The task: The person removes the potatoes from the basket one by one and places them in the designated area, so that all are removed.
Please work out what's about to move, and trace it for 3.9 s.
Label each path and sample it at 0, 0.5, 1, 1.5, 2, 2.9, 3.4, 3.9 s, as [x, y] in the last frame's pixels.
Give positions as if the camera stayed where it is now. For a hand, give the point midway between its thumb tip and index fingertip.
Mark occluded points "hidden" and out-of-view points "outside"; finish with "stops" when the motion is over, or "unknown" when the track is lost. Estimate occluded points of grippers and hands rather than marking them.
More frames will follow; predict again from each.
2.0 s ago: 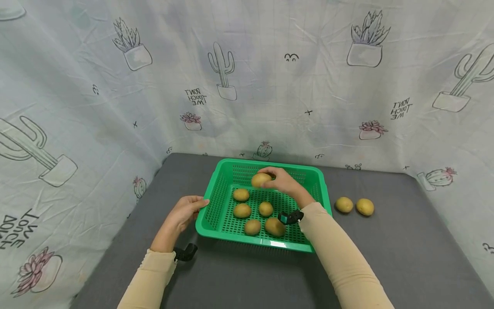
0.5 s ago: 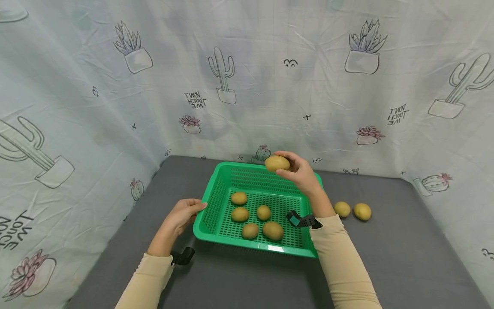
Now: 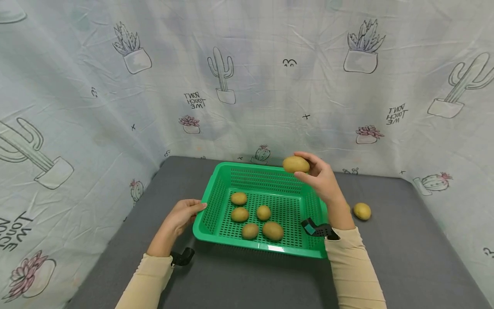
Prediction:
oblong yellow potato: [296, 165] [327, 173] [347, 182] [364, 190] [379, 200] [381, 212] stops
right hand: [293, 164] [326, 172] [346, 180] [362, 188] [380, 198] [384, 211] stops

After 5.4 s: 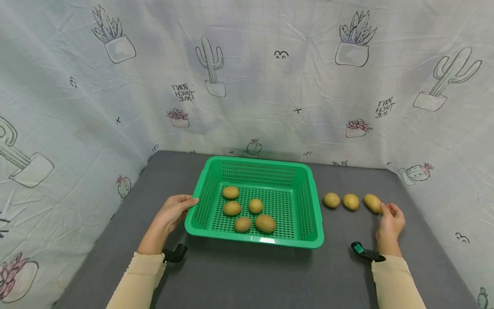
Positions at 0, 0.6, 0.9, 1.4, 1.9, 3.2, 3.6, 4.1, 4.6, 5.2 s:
right hand: [389, 204] [382, 194] [373, 187] [353, 178] [339, 170] [276, 148] [265, 158] [257, 173] [252, 191] [251, 201]

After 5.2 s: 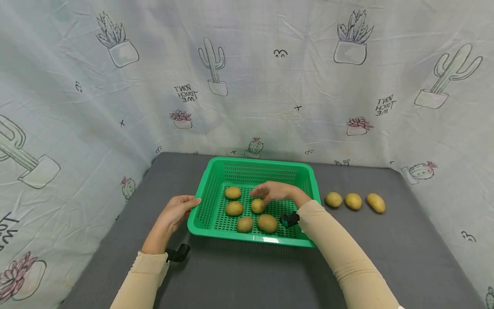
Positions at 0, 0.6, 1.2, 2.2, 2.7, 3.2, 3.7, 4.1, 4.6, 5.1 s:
small round yellow potato: [257, 206] [257, 206] [257, 204] [256, 189] [261, 177] [269, 168] [277, 160] [296, 158] [334, 162] [368, 174]
right hand: [253, 201] [253, 205] [252, 203] [251, 188] [256, 178] [265, 167] [274, 160] [295, 157] [334, 159] [368, 172]

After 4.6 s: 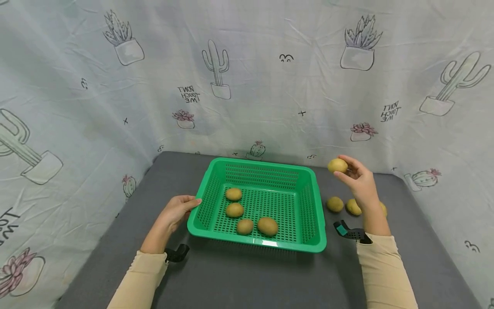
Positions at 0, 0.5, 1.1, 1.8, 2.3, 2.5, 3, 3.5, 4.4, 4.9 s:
small round yellow potato: [337, 167] [371, 180] [386, 199] [397, 213] stops
right hand: [337, 164] [371, 178] [388, 196] [400, 212] [400, 210] [399, 209] [403, 209] [409, 211] [391, 187] [356, 174]

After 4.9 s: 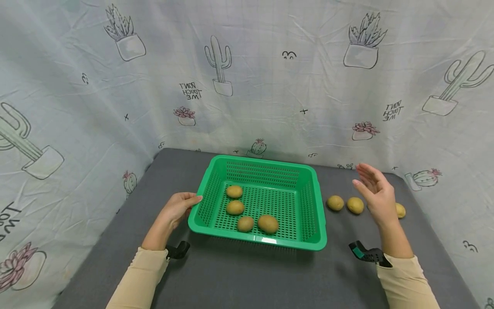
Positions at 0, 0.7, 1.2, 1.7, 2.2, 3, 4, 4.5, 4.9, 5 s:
right hand: [357, 173] [311, 162] [281, 166] [263, 166] [257, 188] [261, 217] [261, 226] [260, 226] [260, 218] [260, 216]

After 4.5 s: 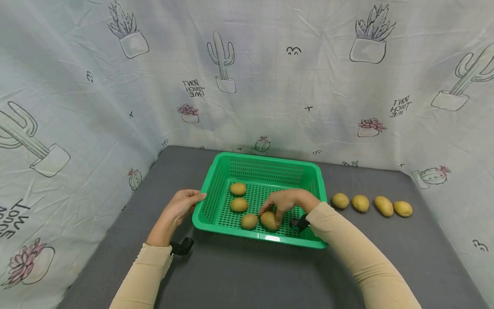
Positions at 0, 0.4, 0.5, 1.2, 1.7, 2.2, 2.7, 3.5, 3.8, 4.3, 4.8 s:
large brownish potato: [269, 221] [270, 214] [270, 212] [271, 190] [281, 177] [304, 181] [335, 193] [348, 219] [346, 223] stops
right hand: [264, 222] [265, 215] [264, 213] [266, 190] [277, 177] [301, 180] [334, 192] [348, 217] [346, 220] stops

